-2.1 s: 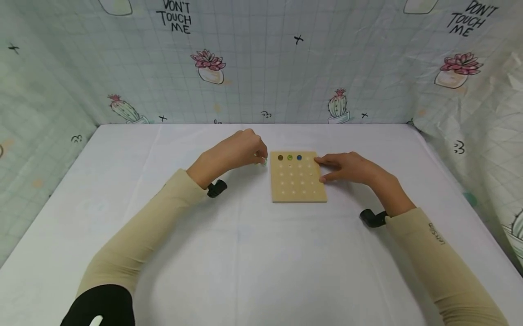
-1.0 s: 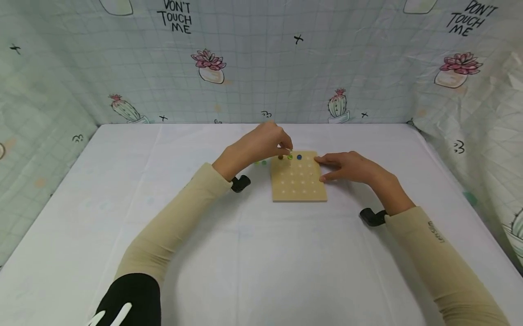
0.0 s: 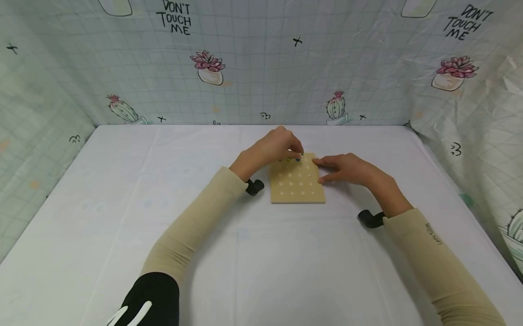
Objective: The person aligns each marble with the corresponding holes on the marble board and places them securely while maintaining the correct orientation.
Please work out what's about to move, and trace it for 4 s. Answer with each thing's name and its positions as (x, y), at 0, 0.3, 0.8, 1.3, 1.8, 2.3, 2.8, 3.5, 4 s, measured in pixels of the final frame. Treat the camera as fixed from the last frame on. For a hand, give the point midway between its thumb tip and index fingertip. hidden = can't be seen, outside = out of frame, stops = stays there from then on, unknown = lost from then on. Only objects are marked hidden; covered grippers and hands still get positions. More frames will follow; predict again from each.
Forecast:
left hand: (300, 158) (304, 156) (310, 155) (308, 156) (309, 156) (307, 157) (306, 156) (265, 150) (244, 155)

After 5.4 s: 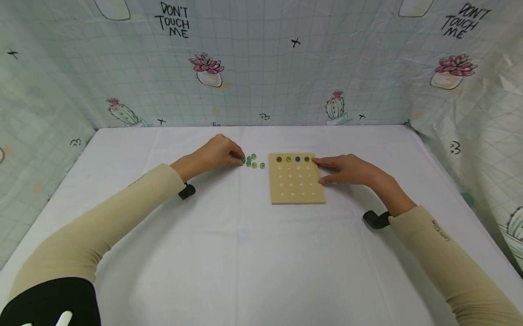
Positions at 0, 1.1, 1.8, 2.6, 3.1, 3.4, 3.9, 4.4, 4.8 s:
green glass marble: (244, 160) (244, 160) (258, 162) (276, 161) (279, 165) stops
left hand: (241, 163) (242, 161) (256, 164) (275, 164) (279, 167) stops

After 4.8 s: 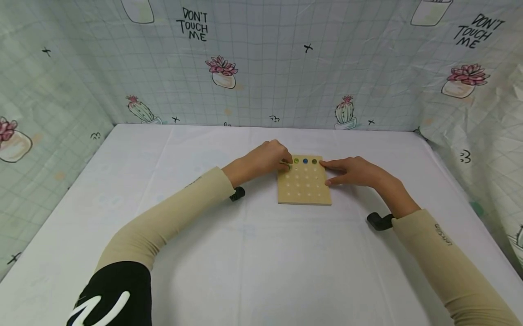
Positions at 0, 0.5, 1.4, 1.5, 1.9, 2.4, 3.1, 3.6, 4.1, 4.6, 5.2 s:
green glass marble: (258, 158) (258, 158) (258, 158) (258, 158) (258, 158) (259, 158) (255, 150) (264, 152) (275, 155) (290, 160) (297, 165)
left hand: (289, 168) (275, 163) (256, 154) (257, 154) (256, 158) (258, 160) (253, 153) (262, 154) (273, 158) (289, 163) (297, 167)

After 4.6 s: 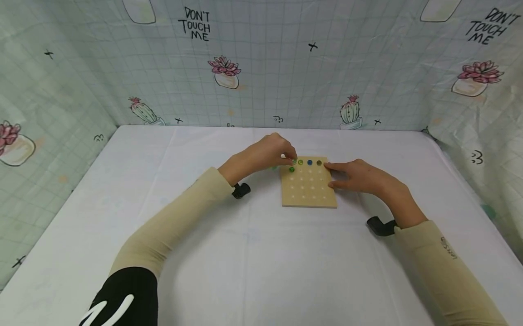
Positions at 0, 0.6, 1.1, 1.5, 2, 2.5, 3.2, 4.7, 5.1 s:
green glass marble: (294, 161) (302, 166) stops
left hand: (293, 165) (301, 169) (304, 170) (302, 171) (302, 169) (298, 162) (260, 155) (267, 160) (268, 160)

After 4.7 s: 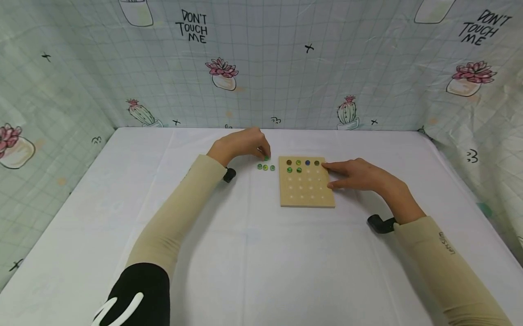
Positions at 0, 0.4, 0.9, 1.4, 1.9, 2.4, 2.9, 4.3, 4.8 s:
green glass marble: (266, 158) (267, 158) (266, 158) (268, 150) (279, 152) (291, 158) (301, 160) (310, 167) (310, 169)
left hand: (265, 161) (266, 161) (266, 161) (266, 155) (277, 157) (290, 162) (300, 165) (310, 172) (308, 174)

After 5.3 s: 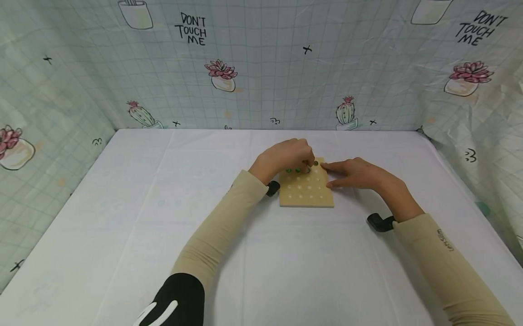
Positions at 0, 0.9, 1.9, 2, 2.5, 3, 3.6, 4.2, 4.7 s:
yellow-green glass marble: (265, 168) (265, 168) (265, 168) (265, 168) (265, 168) (265, 167) (266, 167) (269, 163) (275, 163)
left hand: (306, 172) (279, 167) (264, 170) (264, 170) (264, 170) (264, 170) (263, 170) (266, 166) (273, 166)

